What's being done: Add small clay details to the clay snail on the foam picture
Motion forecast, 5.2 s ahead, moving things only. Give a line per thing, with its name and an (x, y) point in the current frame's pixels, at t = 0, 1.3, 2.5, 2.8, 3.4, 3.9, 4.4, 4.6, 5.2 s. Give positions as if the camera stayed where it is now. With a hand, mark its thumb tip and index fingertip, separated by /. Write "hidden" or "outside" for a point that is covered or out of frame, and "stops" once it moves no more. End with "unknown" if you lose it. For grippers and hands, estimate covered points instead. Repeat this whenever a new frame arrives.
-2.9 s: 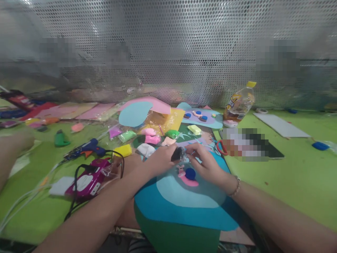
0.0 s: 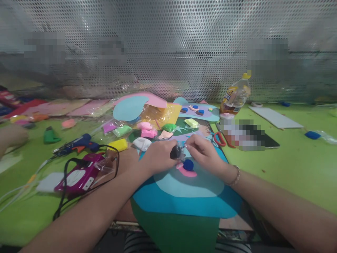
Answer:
black clay in clear wrapper: (176, 152) (167, 140) stops
left hand: (178, 156)/(174, 153) (173, 144)/(167, 140) stops
right hand: (188, 145)/(189, 150) (185, 145)/(187, 147) (181, 155)/(179, 159) (181, 157)/(178, 160) (186, 156)/(178, 160) stops

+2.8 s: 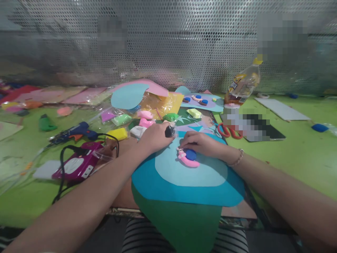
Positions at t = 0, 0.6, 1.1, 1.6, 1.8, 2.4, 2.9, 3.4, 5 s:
black clay in clear wrapper: (170, 131) (169, 131) (169, 131) (169, 132) (169, 132) (169, 131) (170, 132) (170, 132) (170, 139)
white power strip with cord: hidden hidden hidden hidden (56, 61) (56, 61) (56, 61) (56, 61) (115, 103)
left hand: (175, 135)/(171, 130) (175, 135)/(170, 130) (175, 136)/(170, 130) (175, 136)/(170, 130) (175, 136)/(170, 130) (175, 136)/(170, 131) (174, 136)/(169, 131) (174, 137)/(170, 130) (123, 116)/(123, 108)
right hand: (183, 147)/(180, 150) (187, 146)/(180, 150) (188, 146)/(180, 151) (188, 145)/(180, 150) (188, 145)/(180, 149) (188, 144)/(180, 150) (188, 145)/(179, 151) (187, 145)/(179, 150) (189, 141)/(184, 144)

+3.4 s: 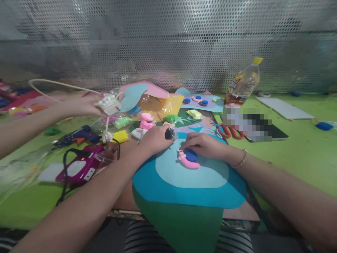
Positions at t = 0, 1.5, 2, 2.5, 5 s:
black clay in clear wrapper: (170, 134) (171, 141) stops
white power strip with cord: (110, 104) (116, 106) (117, 106) hidden outside
left hand: (174, 138)/(170, 131) (124, 118)/(124, 111) (123, 118)/(123, 108) unknown
right hand: (188, 147)/(180, 151) (189, 142)/(185, 145) (189, 142)/(184, 146) (191, 141)/(185, 143) outside

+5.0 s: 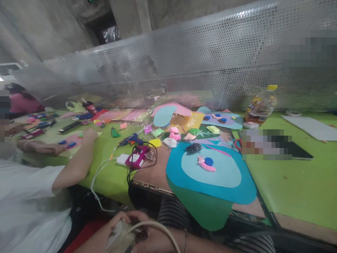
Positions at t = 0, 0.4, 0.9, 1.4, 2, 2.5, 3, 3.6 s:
white power strip with cord: (120, 237) (143, 207) (145, 221) (147, 236) (151, 191) (144, 175) (128, 154) (133, 151)
black power cable: (133, 153) (133, 153) (132, 148) (120, 155) (116, 153) stops
left hand: outside/(127, 230) (139, 188)/(142, 186) (136, 144)/(138, 148) (116, 144)/(117, 146) (144, 180)/(148, 160) (148, 189)/(141, 168) (131, 155)/(126, 149) (136, 147)/(137, 149)
right hand: outside/(128, 216) (140, 228)/(141, 201) unknown

